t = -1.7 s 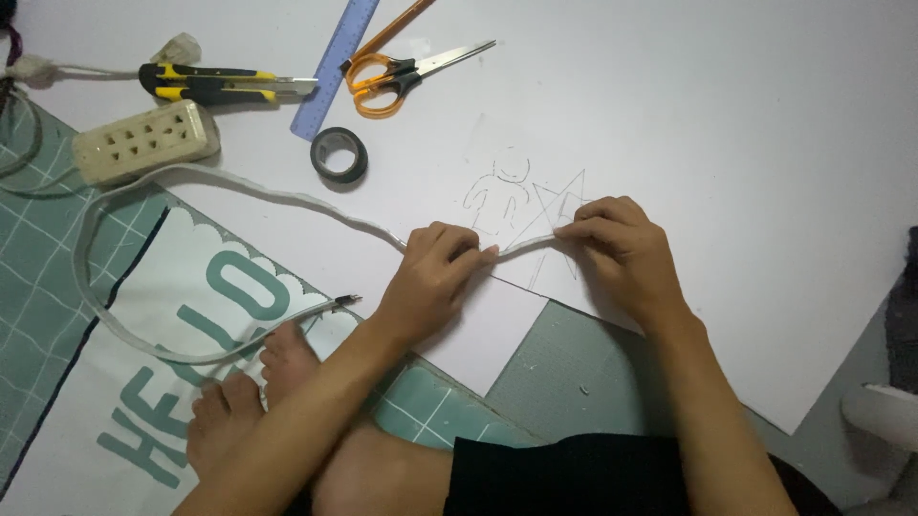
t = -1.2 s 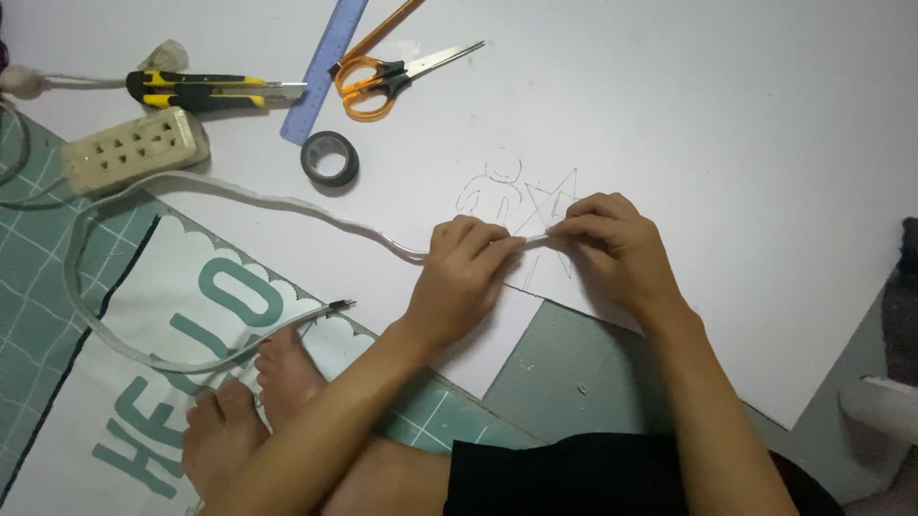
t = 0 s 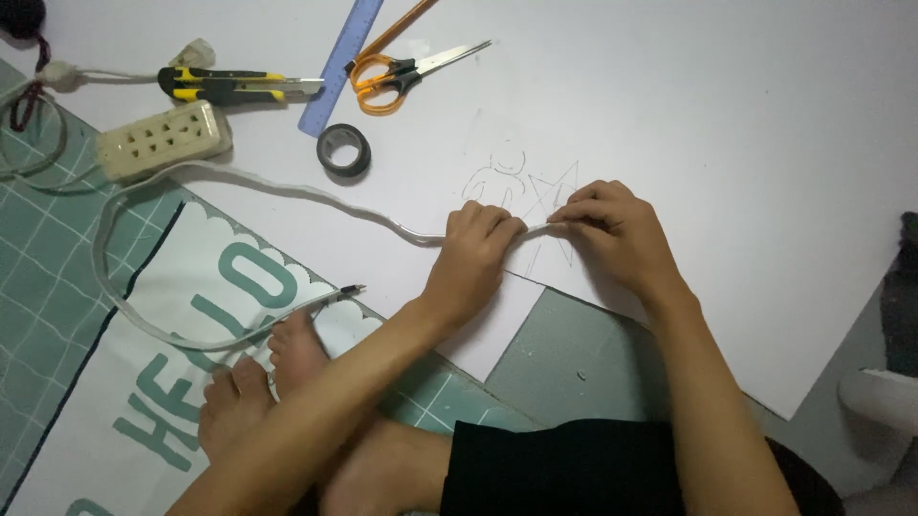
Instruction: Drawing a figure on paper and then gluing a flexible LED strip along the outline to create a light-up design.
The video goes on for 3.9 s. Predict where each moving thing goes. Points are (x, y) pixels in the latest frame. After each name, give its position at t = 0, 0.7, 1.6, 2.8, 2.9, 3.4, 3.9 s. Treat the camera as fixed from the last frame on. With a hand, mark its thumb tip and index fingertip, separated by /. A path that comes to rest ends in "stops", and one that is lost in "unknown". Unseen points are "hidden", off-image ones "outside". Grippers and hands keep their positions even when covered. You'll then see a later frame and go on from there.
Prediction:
left hand: (511, 231)/(524, 229) (482, 248)/(492, 235) (507, 236)/(519, 238) (530, 231)/(530, 227) (530, 232)/(531, 225) (509, 236)/(515, 228) (484, 243)/(487, 236)
right hand: (557, 225)/(554, 223) (553, 229)/(547, 225) (550, 227)/(547, 219) (567, 209)/(568, 203) (564, 212)/(568, 205) (561, 208)/(556, 203) (561, 223)/(557, 217)

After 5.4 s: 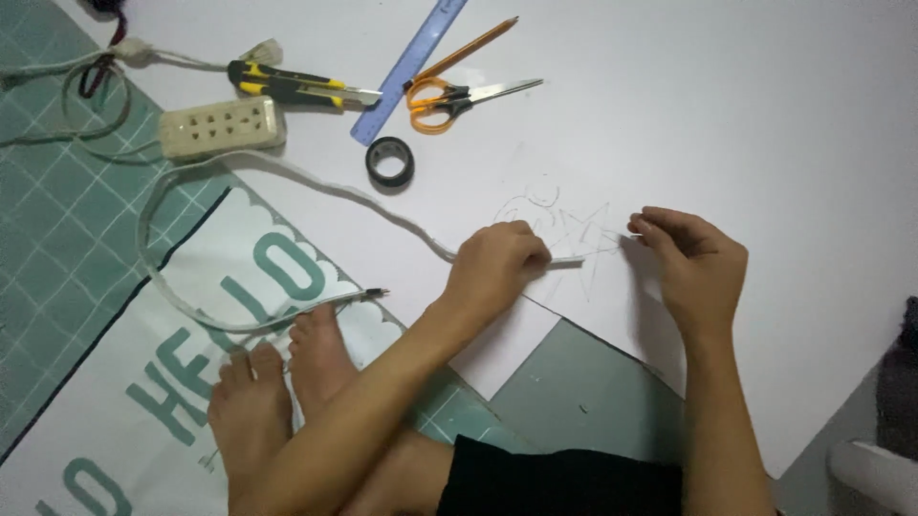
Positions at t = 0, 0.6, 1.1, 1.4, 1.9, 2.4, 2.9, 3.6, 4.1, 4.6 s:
white flexible LED strip: (280, 165) (294, 163) (311, 159) (310, 152) (306, 156) (294, 162) (292, 165) (294, 164) (299, 164) (302, 164)
left hand: (539, 264)/(544, 260) (550, 259)/(554, 251) (562, 259)/(560, 250) (552, 256)/(548, 249) (547, 263)/(547, 255) (531, 250)/(529, 242) (562, 259)/(557, 251) (538, 214)/(530, 213) (544, 218)/(534, 216) (546, 217)/(540, 214)
right hand: (646, 231)/(649, 214) (646, 230)/(638, 208) (617, 236)/(622, 218) (617, 243)/(615, 222) (603, 245)/(614, 221) (636, 222)/(631, 218) (630, 221)/(638, 205) (679, 207)/(639, 211) (660, 217)/(632, 207) (643, 219)/(628, 214)

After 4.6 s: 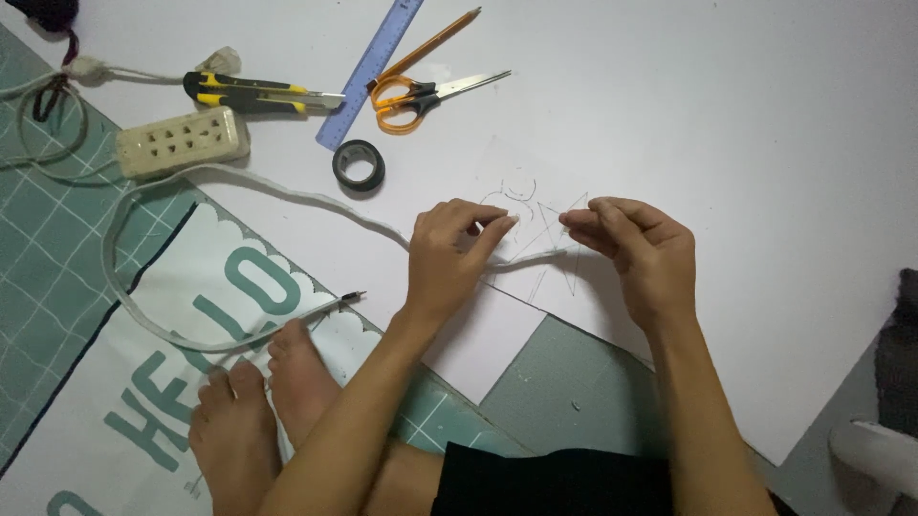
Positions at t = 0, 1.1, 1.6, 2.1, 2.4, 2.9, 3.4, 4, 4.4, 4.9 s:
white flexible LED strip: (255, 178) (251, 177) (243, 180) (250, 182) (246, 186) (258, 183) (261, 183) (308, 206) (338, 211) (331, 200)
white glue bottle: (878, 456) (878, 456) (878, 456) (878, 456) (878, 456) (878, 456) (878, 456) (878, 456) (878, 456) outside
left hand: (510, 214)/(504, 211) (534, 236)/(532, 230) (530, 240)/(536, 235) (531, 241)/(536, 239) (569, 397)/(575, 407) (526, 267)/(528, 259) (530, 267)/(532, 259) (525, 238)/(518, 225) stops
right hand: (609, 208)/(594, 204) (591, 212)/(533, 238) (590, 209)/(540, 242) (605, 209)/(545, 247) (634, 205)/(634, 211) (604, 221)/(610, 216) (610, 214)/(601, 211) (819, 337)/(816, 338) (909, 416)/outside (894, 338)/outside

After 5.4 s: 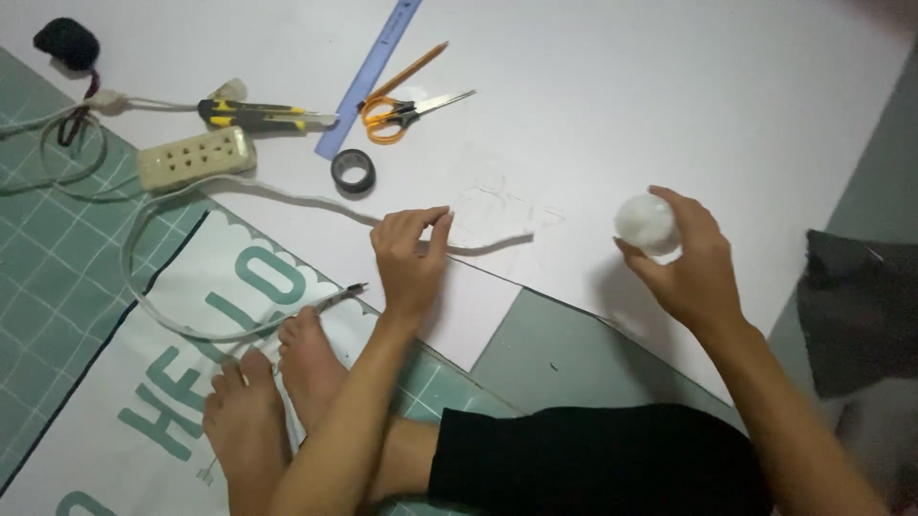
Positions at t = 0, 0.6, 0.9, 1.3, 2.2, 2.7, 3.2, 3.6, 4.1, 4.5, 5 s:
white glue bottle: (647, 224) (553, 209) (546, 209) (547, 210) (550, 215) (552, 217) (554, 219) (556, 219) (556, 219) (562, 219) (800, 295)
right hand: (625, 245)/(656, 191) (589, 237)/(571, 189) (585, 235)/(564, 190) (586, 234)/(563, 190) (586, 234)/(556, 195) (585, 238)/(555, 197) (586, 241)/(556, 200) (586, 241)/(556, 200) (584, 241)/(555, 202) (585, 240)/(563, 195) (759, 301)/(838, 279)

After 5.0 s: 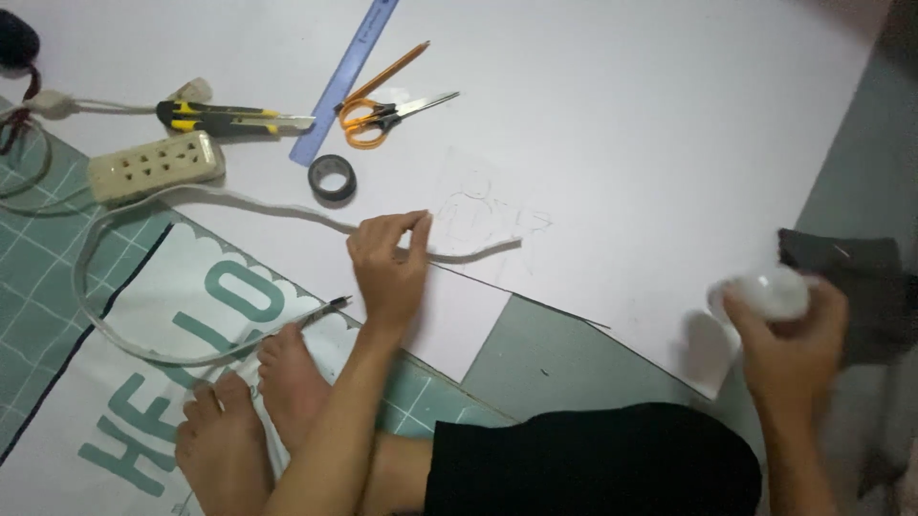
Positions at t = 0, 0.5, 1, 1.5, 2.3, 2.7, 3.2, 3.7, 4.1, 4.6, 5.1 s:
white flexible LED strip: (229, 193) (239, 203) (221, 189) (221, 157) (249, 146) (270, 128) (284, 122) (314, 98) (314, 96) (319, 101) (320, 104)
white glue bottle: (765, 297) (802, 354) (791, 374) stops
left hand: (426, 224)/(426, 216) (443, 241)/(438, 233) (471, 240)/(451, 243) (475, 231)/(447, 237) (477, 234)/(452, 235) (485, 234)/(462, 241) (481, 237)/(476, 225) (474, 239)/(470, 234) (474, 236)/(477, 230) (472, 241)/(473, 226) (479, 239)/(467, 209)
right hand: (727, 301)/(800, 279) (767, 349)/(835, 356) (648, 331)/(662, 320) (492, 247)/(492, 231) (495, 258)/(487, 230) (494, 254)/(486, 230) (497, 255)/(488, 230) (497, 257)/(487, 232) (499, 253)/(489, 229) (509, 203)/(493, 193) (509, 201)/(497, 196)

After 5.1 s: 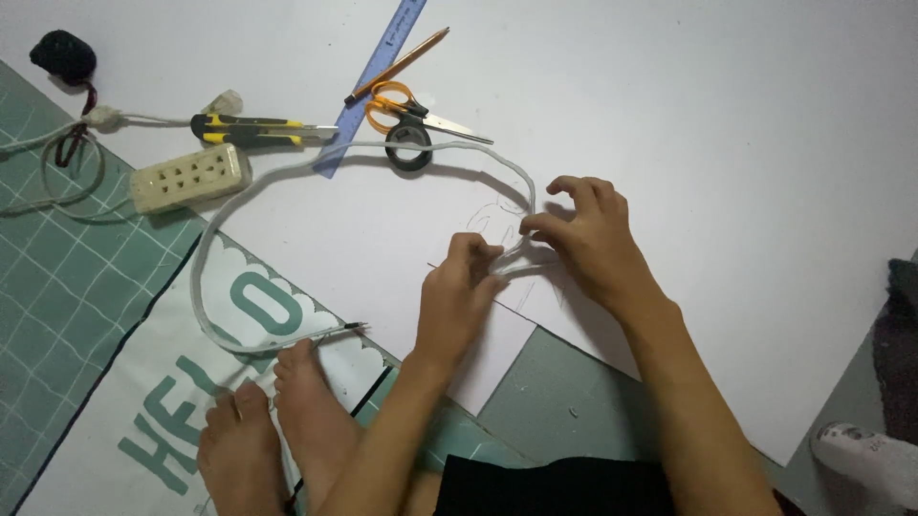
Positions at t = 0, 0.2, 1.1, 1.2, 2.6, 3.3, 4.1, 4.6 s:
white flexible LED strip: (337, 148) (337, 141) (405, 134) (417, 117) (440, 104) (436, 105) (426, 102) (421, 105)
paper sheet with pencil drawing: (545, 275) (545, 275) (548, 301) (547, 301) (544, 308) stops
black tape roll: (409, 148) (409, 148) (403, 116) (424, 92) stops
orange-handled scissors: (417, 116) (417, 116) (397, 85) (399, 69) (392, 91) stops
left hand: (503, 278)/(489, 249) (518, 280)/(495, 249) (503, 269)/(503, 257) (502, 268)/(505, 258) (500, 271)/(507, 273) (514, 260)/(524, 264) (500, 271)/(512, 259) (502, 273)/(513, 256)
right hand: (538, 233)/(525, 228) (536, 231)/(526, 224) (555, 255)/(545, 253) (552, 257)/(543, 253) (546, 258)/(541, 255) (540, 258)/(537, 255) (547, 263)/(546, 255) (555, 252)/(545, 244)

